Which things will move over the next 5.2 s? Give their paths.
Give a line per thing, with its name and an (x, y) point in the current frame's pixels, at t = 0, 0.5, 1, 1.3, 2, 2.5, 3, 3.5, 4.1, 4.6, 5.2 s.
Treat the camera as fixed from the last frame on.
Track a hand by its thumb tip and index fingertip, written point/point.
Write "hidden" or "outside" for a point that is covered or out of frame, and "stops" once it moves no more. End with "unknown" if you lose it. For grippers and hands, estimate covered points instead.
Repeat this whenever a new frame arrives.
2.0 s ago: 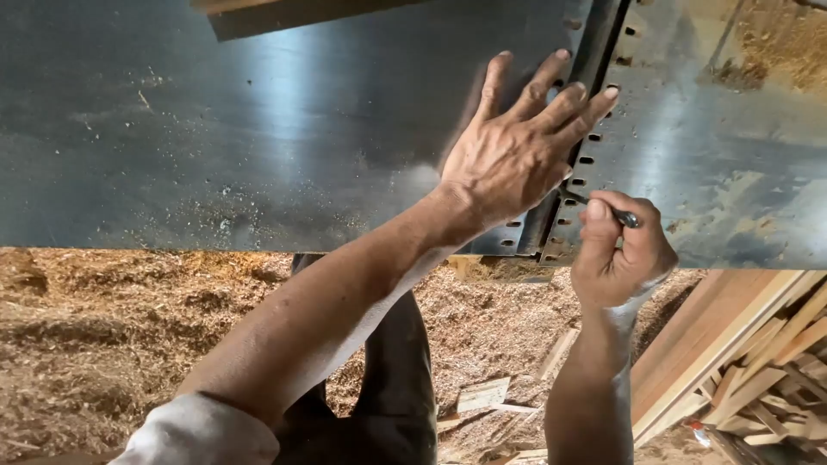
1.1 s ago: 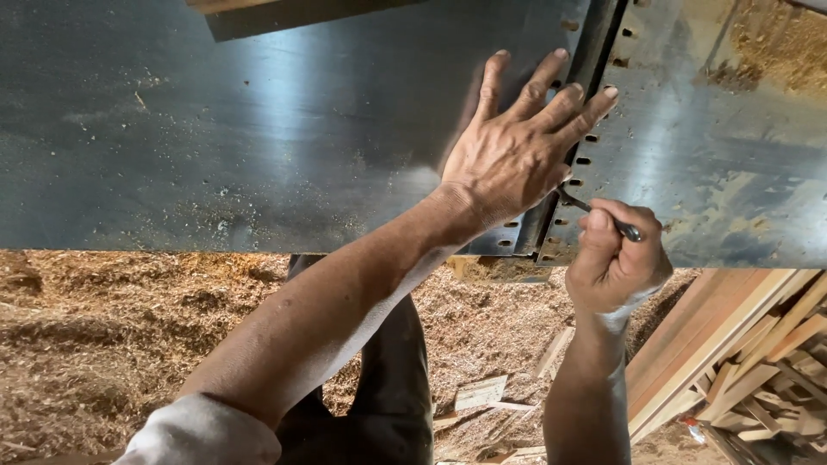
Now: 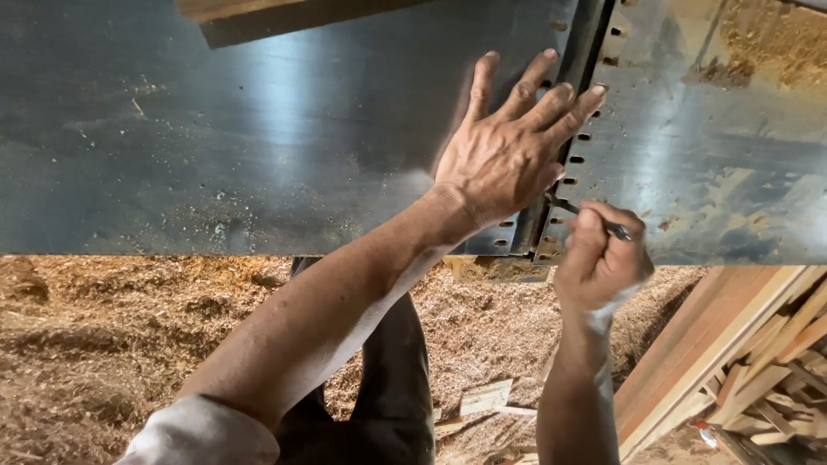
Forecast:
small metal wrench: (588, 216) (585, 214) (564, 241) (553, 256) (530, 284) stops
wooden stick: (304, 12) (304, 12) (304, 12) outside (517, 33) (517, 29) (514, 30) (488, 108) (486, 139) (484, 141) (475, 162)
left hand: (561, 162)/(599, 91) (555, 153)/(599, 90) (552, 172)/(580, 106) (439, 3)/outside (506, 43)/(502, 9) (509, 39)/(500, 11) (515, 40)/(501, 12) (493, 119)/(479, 97) (501, 142)/(483, 128) (501, 144)/(487, 130) (492, 165)/(482, 154)
right hand: (601, 216)/(590, 210) (596, 214)/(586, 207) (538, 266)/(533, 275) (519, 263)/(525, 256) (517, 253)/(516, 255) (514, 251)/(519, 250) stops

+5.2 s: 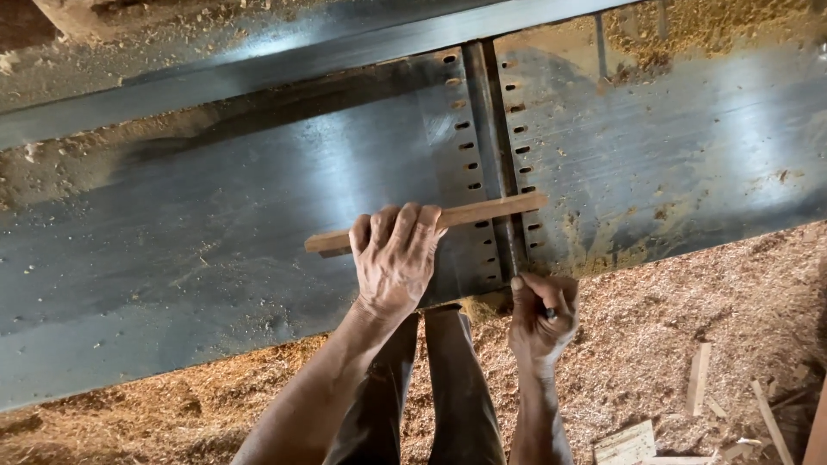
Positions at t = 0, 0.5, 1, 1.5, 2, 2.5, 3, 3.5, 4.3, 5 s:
small metal wrench: (547, 309) (546, 309) (543, 311) (547, 290) (592, 252) (564, 210) (557, 197) (562, 216) (563, 217) (587, 139)
wooden stick: (425, 222) (425, 227) (426, 235) (354, 262) (323, 241) stops
left hand: (442, 219)/(433, 214) (443, 223)/(432, 219) (444, 233)/(436, 227) (374, 265)/(361, 254) (517, 299)/(494, 238) (511, 282)/(493, 234) (509, 281)/(494, 235) (505, 284)/(495, 235) (513, 287)/(497, 236) (501, 179)/(491, 136)
right hand: (518, 279)/(518, 279) (521, 277)/(521, 277) (513, 279)/(516, 278) (527, 288)/(529, 281) (611, 253)/(589, 245) (573, 200)/(564, 201) (555, 190)/(549, 196) (563, 208)/(555, 208) (565, 213)/(556, 211) (603, 134)/(589, 124)

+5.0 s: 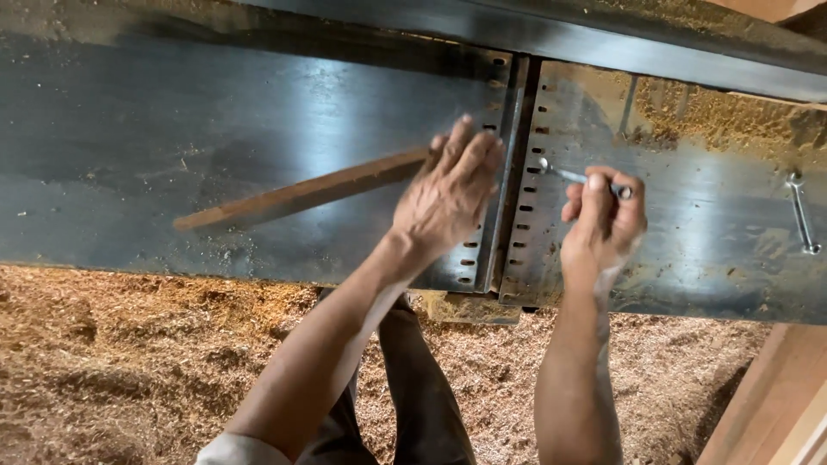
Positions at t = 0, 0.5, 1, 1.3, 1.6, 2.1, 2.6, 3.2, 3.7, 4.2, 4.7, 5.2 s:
small metal wrench: (585, 180) (567, 124) (567, 112) (564, 139) (547, 159) (567, 119) (582, 109) (533, 171) (544, 158) (593, 108) (545, 72) (549, 70)
left hand: (498, 190)/(502, 148) (514, 159)/(515, 112) (513, 162)/(514, 111) stops
right hand: (601, 180)/(591, 168) (576, 115)/(569, 117) (575, 97)/(567, 99) (572, 134)/(565, 134) (554, 161)/(553, 158) (566, 107)/(567, 106) (586, 95)/(582, 97) (529, 170)/(534, 171) (546, 159)/(550, 159) (596, 103)/(588, 108) (548, 56)/(548, 63) (558, 59)/(551, 63)

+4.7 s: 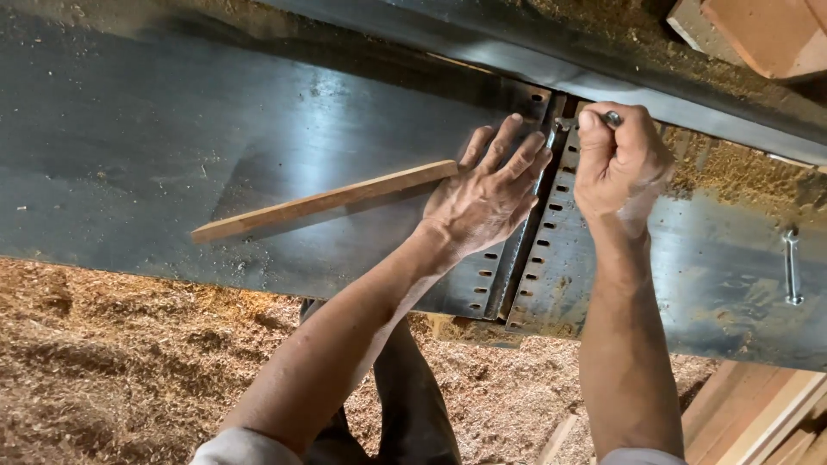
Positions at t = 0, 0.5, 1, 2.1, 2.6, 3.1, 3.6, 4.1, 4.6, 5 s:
small metal wrench: (587, 123) (590, 121) (590, 121) (613, 120) (595, 142) (590, 166) (595, 155) (583, 131) (587, 146) (576, 185)
right hand: (593, 110)/(590, 114) (601, 113)/(593, 114) (605, 117)/(595, 117) (628, 111)/(621, 110) (613, 135)/(606, 135) (604, 160)/(596, 164) (604, 140)/(603, 139) (580, 125)/(580, 137) (587, 137)/(584, 144) (580, 177)/(574, 186)

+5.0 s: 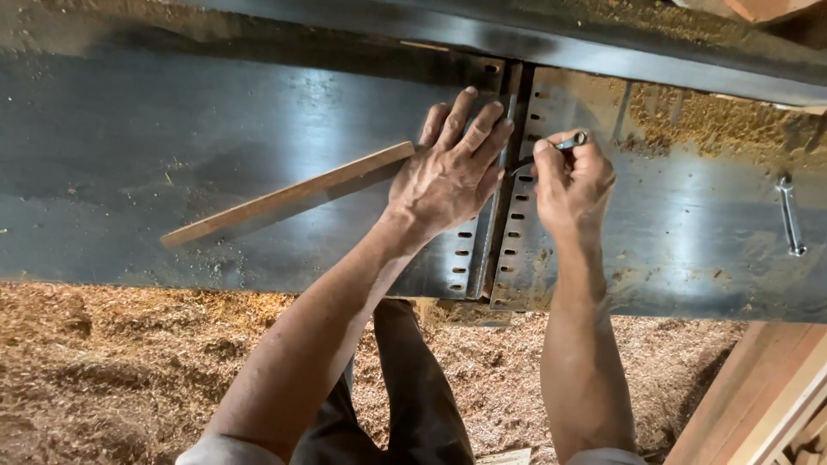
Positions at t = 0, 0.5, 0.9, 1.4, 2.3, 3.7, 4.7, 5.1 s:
small metal wrench: (545, 154) (542, 167) (532, 168) (523, 173) (534, 201) (523, 198) (529, 196) (518, 198)
right hand: (548, 145)/(544, 154) (544, 161)/(542, 169) (544, 158)/(544, 168) (539, 158)/(538, 184) (547, 208)/(543, 209) (534, 198)/(526, 202) (533, 203)/(521, 194) (522, 198)/(515, 200)

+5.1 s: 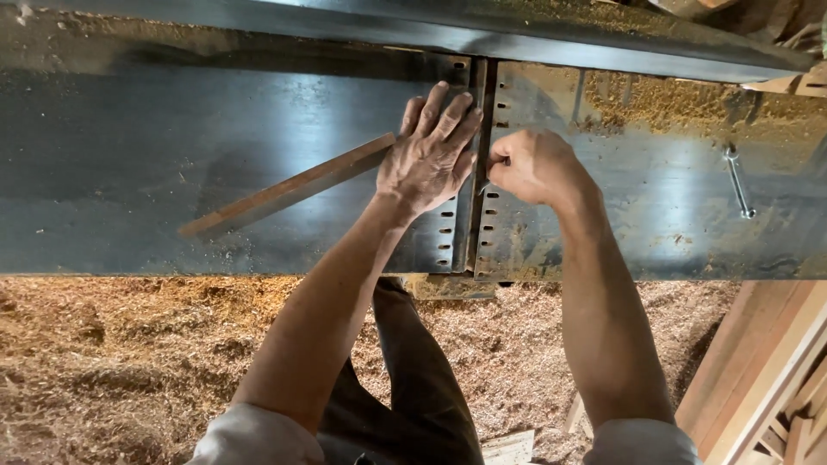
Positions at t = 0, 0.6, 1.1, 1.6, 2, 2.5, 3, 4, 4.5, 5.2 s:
small metal wrench: (491, 177) (500, 184) (508, 190) (496, 179) (484, 212) (497, 233) (493, 218) (491, 230) (488, 244) (475, 276)
right hand: (495, 176)/(489, 179) (482, 227)/(480, 220) (511, 185)/(504, 190) (501, 174)/(493, 178) (496, 221)/(483, 217) (501, 233)/(499, 231) (499, 218)/(494, 211) (497, 228)/(492, 241) (488, 242)/(486, 250) (481, 289)/(477, 280)

